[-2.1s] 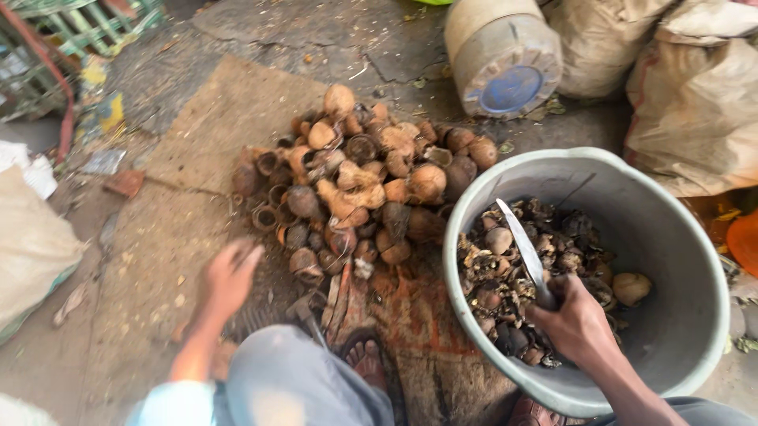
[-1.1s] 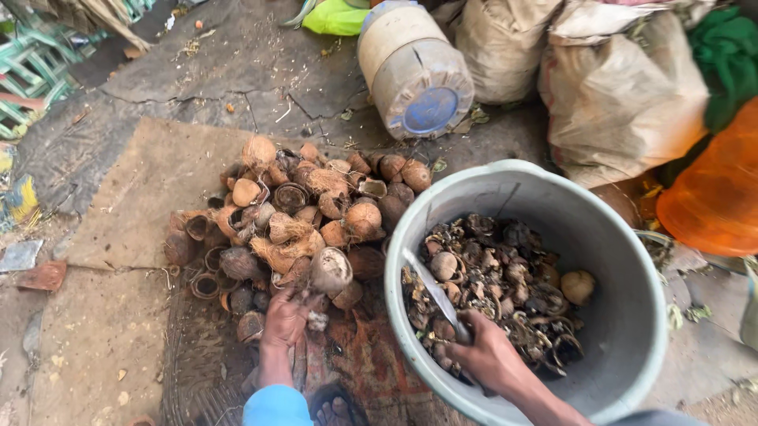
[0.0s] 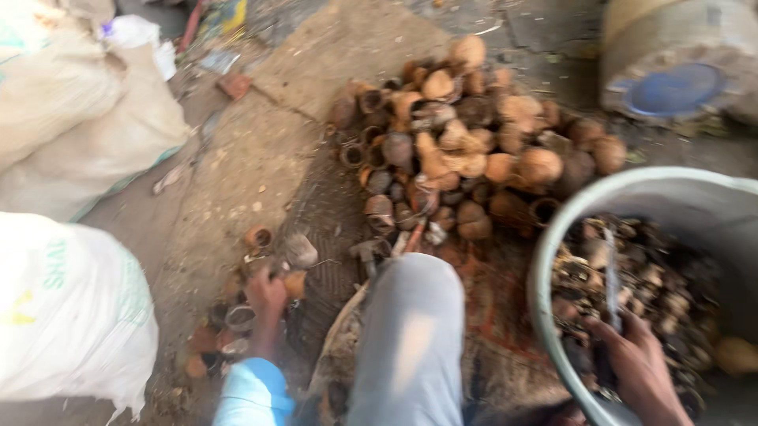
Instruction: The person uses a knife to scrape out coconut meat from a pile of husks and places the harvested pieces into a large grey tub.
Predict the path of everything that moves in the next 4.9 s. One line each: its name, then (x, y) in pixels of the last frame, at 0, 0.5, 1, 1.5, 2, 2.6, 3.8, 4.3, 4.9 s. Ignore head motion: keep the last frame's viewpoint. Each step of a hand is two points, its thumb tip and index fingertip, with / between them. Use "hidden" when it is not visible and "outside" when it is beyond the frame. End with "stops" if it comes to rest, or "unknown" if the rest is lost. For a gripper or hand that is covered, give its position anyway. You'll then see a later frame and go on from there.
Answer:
steel knife with dark handle: (612, 302) (611, 281) (602, 294) (591, 298) (586, 277) (707, 291) (591, 329) (594, 341) (624, 358)
grey-brown fibrous coconut shell: (296, 251) (307, 323) (302, 315) (297, 306) hidden hidden hidden hidden hidden
coconut half shell with pale interior: hidden hidden hidden hidden (422, 197) (647, 284) (579, 258) (584, 263) (598, 285)
left hand: (280, 268)/(271, 258) (294, 323)/(290, 316) (317, 282)/(307, 283) (396, 216)/(358, 201) (411, 180)/(424, 192) (626, 241)/(635, 270) (586, 239)/(597, 237) (593, 243)/(602, 242) (613, 256)/(631, 260)
right hand: (593, 324)/(600, 331) (589, 302)/(595, 303) (582, 316)/(591, 319) (576, 321)/(590, 320) (568, 298)/(576, 302) (653, 301)/(662, 297) (607, 357)/(598, 349) (607, 358)/(591, 349) (644, 383)/(629, 371)

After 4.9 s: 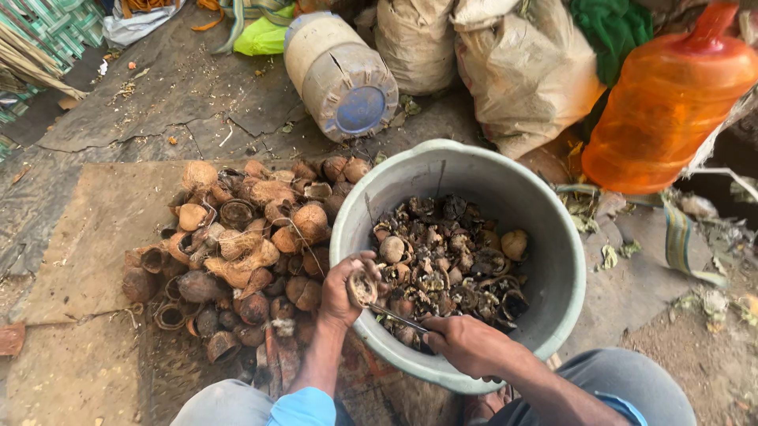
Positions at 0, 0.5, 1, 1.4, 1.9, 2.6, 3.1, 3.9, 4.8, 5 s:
steel knife with dark handle: (412, 324) (394, 310) (416, 299) (398, 326) (398, 323) (402, 308) (401, 320) (399, 313) (388, 318) (390, 315)
coconut half shell with pale interior: (362, 288) (365, 277) (362, 272) (352, 278) (361, 274) (354, 272) (357, 281) (359, 271) stops
left hand: (354, 261)/(369, 253) (355, 258)/(364, 257) (344, 250)/(365, 249) (340, 256)/(367, 252) (358, 263)/(366, 252) (338, 248)/(363, 249) (350, 258)/(369, 256) (340, 251)/(361, 248) (351, 262)/(357, 254) (343, 256)/(357, 250)
right hand: (427, 334)/(426, 327) (404, 325)/(401, 327) (419, 310)/(415, 308) (411, 340)/(412, 330) (410, 336)/(411, 330) (416, 324)/(410, 305) (422, 336)/(408, 316) (411, 329)/(402, 306) (401, 335)/(395, 322) (397, 333)/(395, 326)

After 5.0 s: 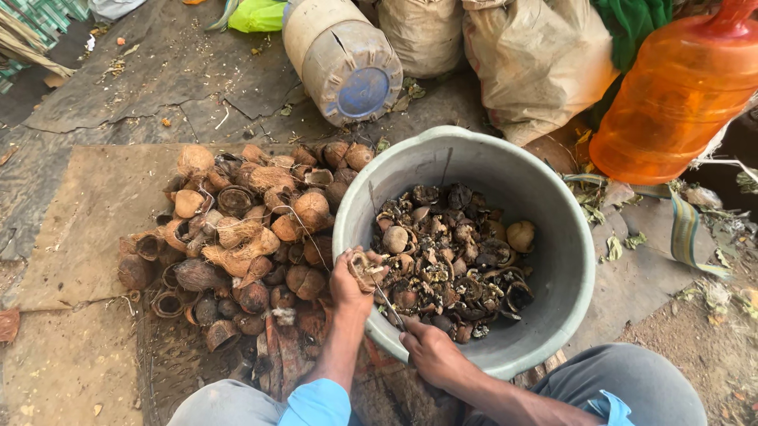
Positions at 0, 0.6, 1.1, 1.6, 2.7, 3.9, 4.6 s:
steel knife with dark handle: (396, 314) (424, 288) (403, 319) (414, 313) (395, 318) (395, 307) (401, 318)
left hand: (347, 251)/(361, 245) (349, 248)/(376, 249) (354, 249)/(375, 253) (341, 245)/(365, 245) (352, 251)/(363, 247) (346, 259)/(359, 252) (359, 261)/(376, 256)
right hand: (403, 334)/(400, 325) (429, 307)/(427, 284) (417, 340)/(411, 317) (423, 330)/(413, 306) (410, 336)/(404, 316) (404, 324)/(398, 307) (422, 337)/(415, 321)

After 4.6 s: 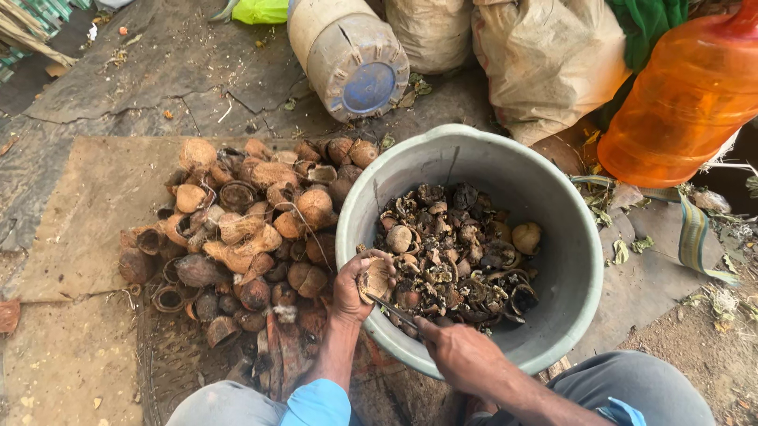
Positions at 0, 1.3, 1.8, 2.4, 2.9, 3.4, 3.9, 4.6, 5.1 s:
steel knife with dark handle: (406, 318) (400, 314) (400, 321) (403, 317) (401, 312) (451, 238) (426, 283) (425, 285) (410, 290)
coconut half shell with pale interior: (374, 278) (375, 278) (379, 279) (376, 276) (371, 274) (297, 257) hidden hidden hidden
left hand: (365, 259)/(382, 255) (367, 259)/(378, 254) (369, 258)/(384, 250) (357, 256)/(376, 249) (357, 256)/(369, 246) (263, 238)/(291, 231) outside outside (237, 360)/(233, 369)
right hand: (427, 337)/(420, 321) (406, 329)/(400, 318) (407, 333)/(403, 315) (412, 335)/(408, 321) (406, 327)/(402, 314) (443, 267)/(446, 254) (421, 295)/(432, 266) (426, 303)/(434, 277) (417, 314)/(427, 286)

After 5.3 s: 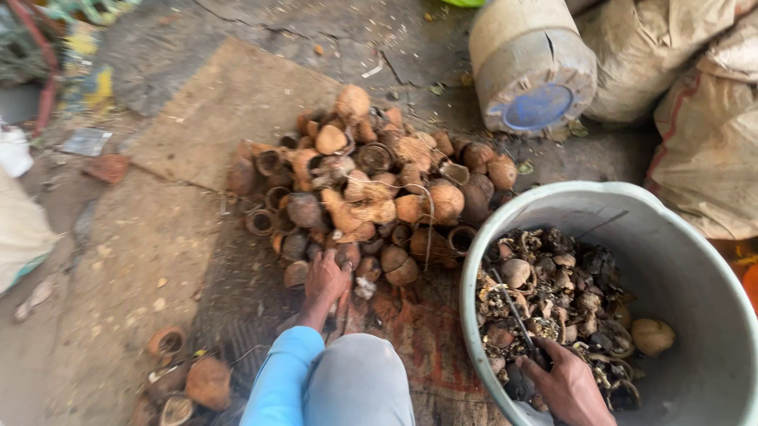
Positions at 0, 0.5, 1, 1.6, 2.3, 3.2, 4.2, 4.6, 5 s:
steel knife with dark handle: (523, 329) (515, 325) (541, 348) (560, 398) (541, 386) (551, 374) (552, 360) stops
reddish-brown coconut shell with dark interior: (343, 253) (332, 249) (459, 244) (532, 303) (532, 309) (538, 301) (534, 303) (526, 305) (518, 296)
left hand: (350, 265)/(332, 252) (322, 250)/(332, 238) (441, 210)/(466, 224) (520, 269)/(531, 261) (530, 290)/(539, 285) (523, 273)/(537, 271) (525, 271)/(536, 271) (517, 277)/(527, 276) (508, 269)/(520, 268)
right hand: (521, 359)/(532, 344) (516, 354)/(527, 339) (544, 377)/(537, 358) outside/(571, 402) outside/(563, 405) (576, 416)/(568, 393) outside/(574, 370) outside/(565, 371) (567, 403)/(555, 362)

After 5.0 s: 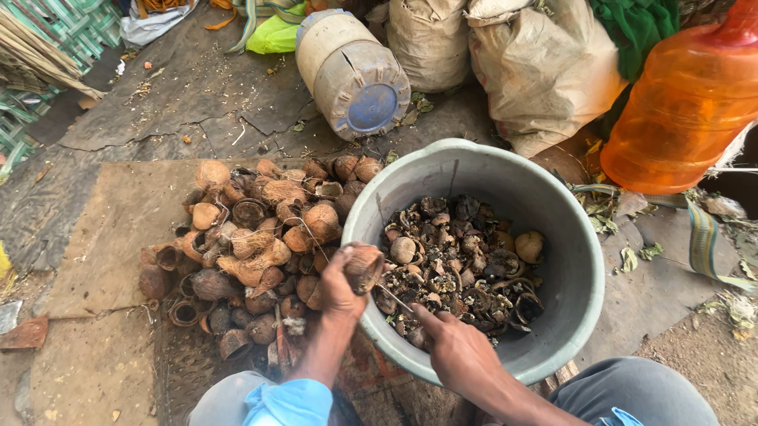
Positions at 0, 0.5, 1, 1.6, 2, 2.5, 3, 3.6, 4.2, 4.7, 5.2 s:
reddish-brown coconut shell with dark interior: (362, 267) (366, 268) (369, 271) (370, 270) (376, 274) (372, 272) (365, 270) (376, 273) (370, 263) (362, 264) (368, 267)
left hand: (350, 250)/(363, 244) (351, 250)/(363, 243) (351, 254)/(361, 248) (355, 251)/(368, 244) (366, 260)/(376, 252) (354, 264)/(361, 256) (349, 250)/(360, 246) (359, 263)/(367, 257) (348, 243)/(358, 240) (339, 240)/(368, 240) (346, 244)/(360, 244)
right hand: (431, 334)/(417, 305) (452, 345)/(428, 305) (437, 341)/(415, 305) (449, 341)/(427, 304) (440, 343)/(441, 341) (434, 340)/(438, 337) (431, 328)/(437, 327) (434, 332)/(435, 327) (427, 326)/(427, 307) (429, 347)/(417, 310) (439, 331)/(425, 300)

